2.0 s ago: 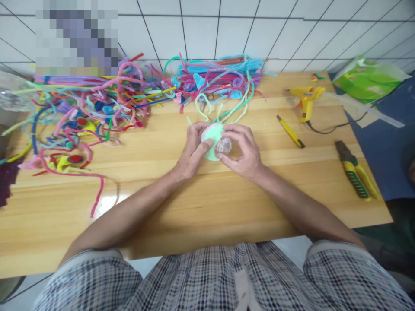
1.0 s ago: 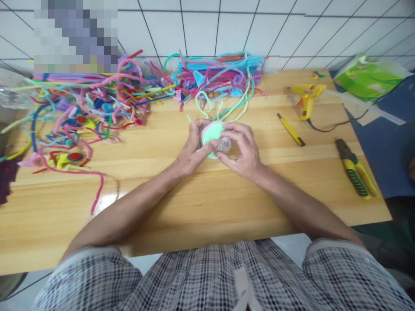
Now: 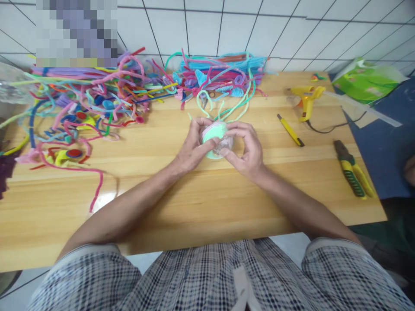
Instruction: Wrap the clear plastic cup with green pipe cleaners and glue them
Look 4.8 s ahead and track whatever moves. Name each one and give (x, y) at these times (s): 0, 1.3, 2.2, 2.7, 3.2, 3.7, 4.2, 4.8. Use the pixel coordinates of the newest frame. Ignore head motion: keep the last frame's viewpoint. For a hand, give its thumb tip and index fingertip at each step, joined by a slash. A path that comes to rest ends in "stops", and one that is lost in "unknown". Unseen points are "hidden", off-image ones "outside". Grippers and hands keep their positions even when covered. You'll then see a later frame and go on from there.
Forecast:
clear plastic cup wrapped in green and pink pipe cleaners: (217, 138) (220, 142) (225, 137) (226, 137) (227, 137) (228, 138) (223, 141) (222, 142)
left hand: (220, 141)/(211, 127) (210, 139)/(215, 126) (225, 150)/(216, 120) (224, 150)/(216, 119) (228, 152)/(221, 117) (226, 150)/(225, 120) (227, 151)/(224, 120) (227, 160)/(218, 122)
right hand: (219, 151)/(223, 134) (223, 143)/(220, 121) (231, 144)/(233, 121) (231, 143)/(233, 121) (236, 141)/(236, 122) (236, 142)/(236, 123) unknown

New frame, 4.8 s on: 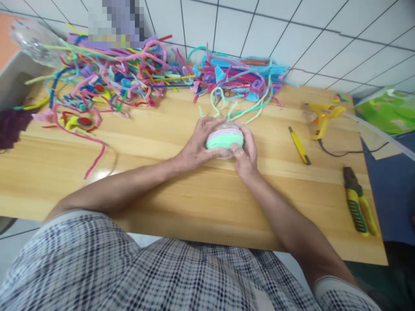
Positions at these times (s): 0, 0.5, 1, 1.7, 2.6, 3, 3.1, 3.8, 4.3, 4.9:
left hand: (226, 158)/(226, 121) (225, 147)/(227, 119) (223, 148)/(229, 120) (221, 148)/(227, 120) (219, 146)/(225, 119) (218, 145)/(225, 117) (218, 144)/(225, 117) (221, 156)/(230, 116) (218, 155)/(229, 120) (220, 150)/(230, 117)

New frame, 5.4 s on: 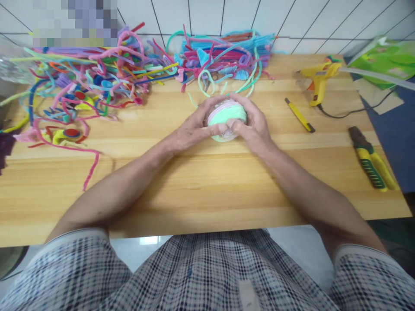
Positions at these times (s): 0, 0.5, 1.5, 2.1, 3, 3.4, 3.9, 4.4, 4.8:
left hand: (224, 131)/(230, 98) (221, 131)/(227, 96) (225, 129)/(228, 101) (225, 130)/(228, 101) (227, 129)/(226, 102) (226, 129)/(225, 103) (228, 130)/(226, 103) (218, 123)/(228, 96) (227, 141)/(228, 96)
right hand: (225, 122)/(227, 97) (228, 120)/(226, 98) (232, 122)/(231, 113) (228, 128)/(227, 124) (233, 124)/(229, 122) (230, 129)/(226, 122) (228, 122)/(228, 103) (229, 120)/(229, 102) (236, 121)/(235, 102)

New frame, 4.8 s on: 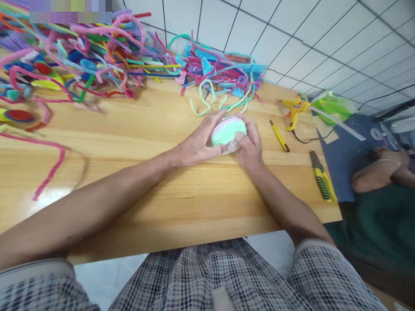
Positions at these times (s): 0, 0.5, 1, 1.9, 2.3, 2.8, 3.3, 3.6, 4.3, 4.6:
yellow hot glue gun: (296, 108) (296, 108) (296, 108) (296, 108) (291, 111) (288, 109) (286, 108) (289, 106) (294, 119) (287, 126)
left hand: (226, 152)/(230, 110) (227, 154)/(230, 111) (229, 148)/(229, 117) (225, 142)/(223, 116) (224, 141)/(220, 113) (223, 139)/(220, 115) (224, 139)/(220, 115) (224, 139)/(221, 116) (224, 139)/(219, 110) (224, 139)/(220, 110)
right hand: (236, 134)/(234, 116) (233, 137)/(233, 120) (232, 135)/(229, 119) (287, 110)/(293, 109) (288, 114)/(298, 109) (280, 111)/(286, 116) (281, 113)/(283, 117) (284, 114)/(287, 114) (273, 136)/(279, 131) (277, 139)/(269, 134)

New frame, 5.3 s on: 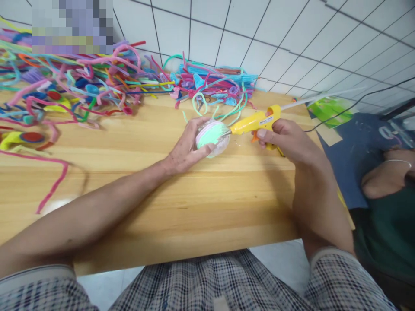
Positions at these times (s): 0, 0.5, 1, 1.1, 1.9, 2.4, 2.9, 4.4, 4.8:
right hand: (253, 132)/(262, 145) (241, 139)/(259, 142) (239, 141)/(250, 141) (240, 140)/(245, 139) (240, 138)/(247, 136) (243, 138)/(248, 136) (244, 139)/(249, 134) (246, 140)/(251, 139) (246, 140)/(251, 138)

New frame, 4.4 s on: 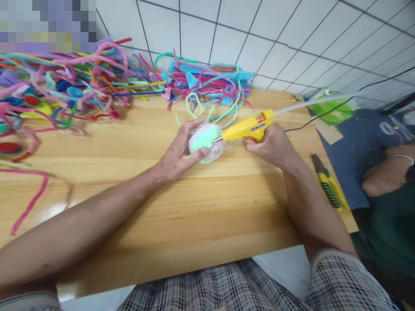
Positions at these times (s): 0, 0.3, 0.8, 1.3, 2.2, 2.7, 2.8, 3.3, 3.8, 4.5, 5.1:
yellow hot glue gun: (252, 127) (253, 127) (252, 127) (252, 127) (280, 117) (290, 113) (292, 112) (295, 114) stops
yellow utility knife: hidden hidden hidden hidden (282, 143) (282, 143) (282, 143) (282, 143) (269, 133) (225, 153) (271, 122)
left hand: (208, 153)/(203, 122) (208, 153)/(204, 123) (207, 153)/(203, 123) (207, 153)/(204, 124) (209, 152)/(205, 127) (208, 152)/(206, 127) (209, 152)/(206, 127) (210, 156)/(205, 129) (210, 155)/(202, 127) (205, 149)/(196, 122) (203, 152)/(195, 122)

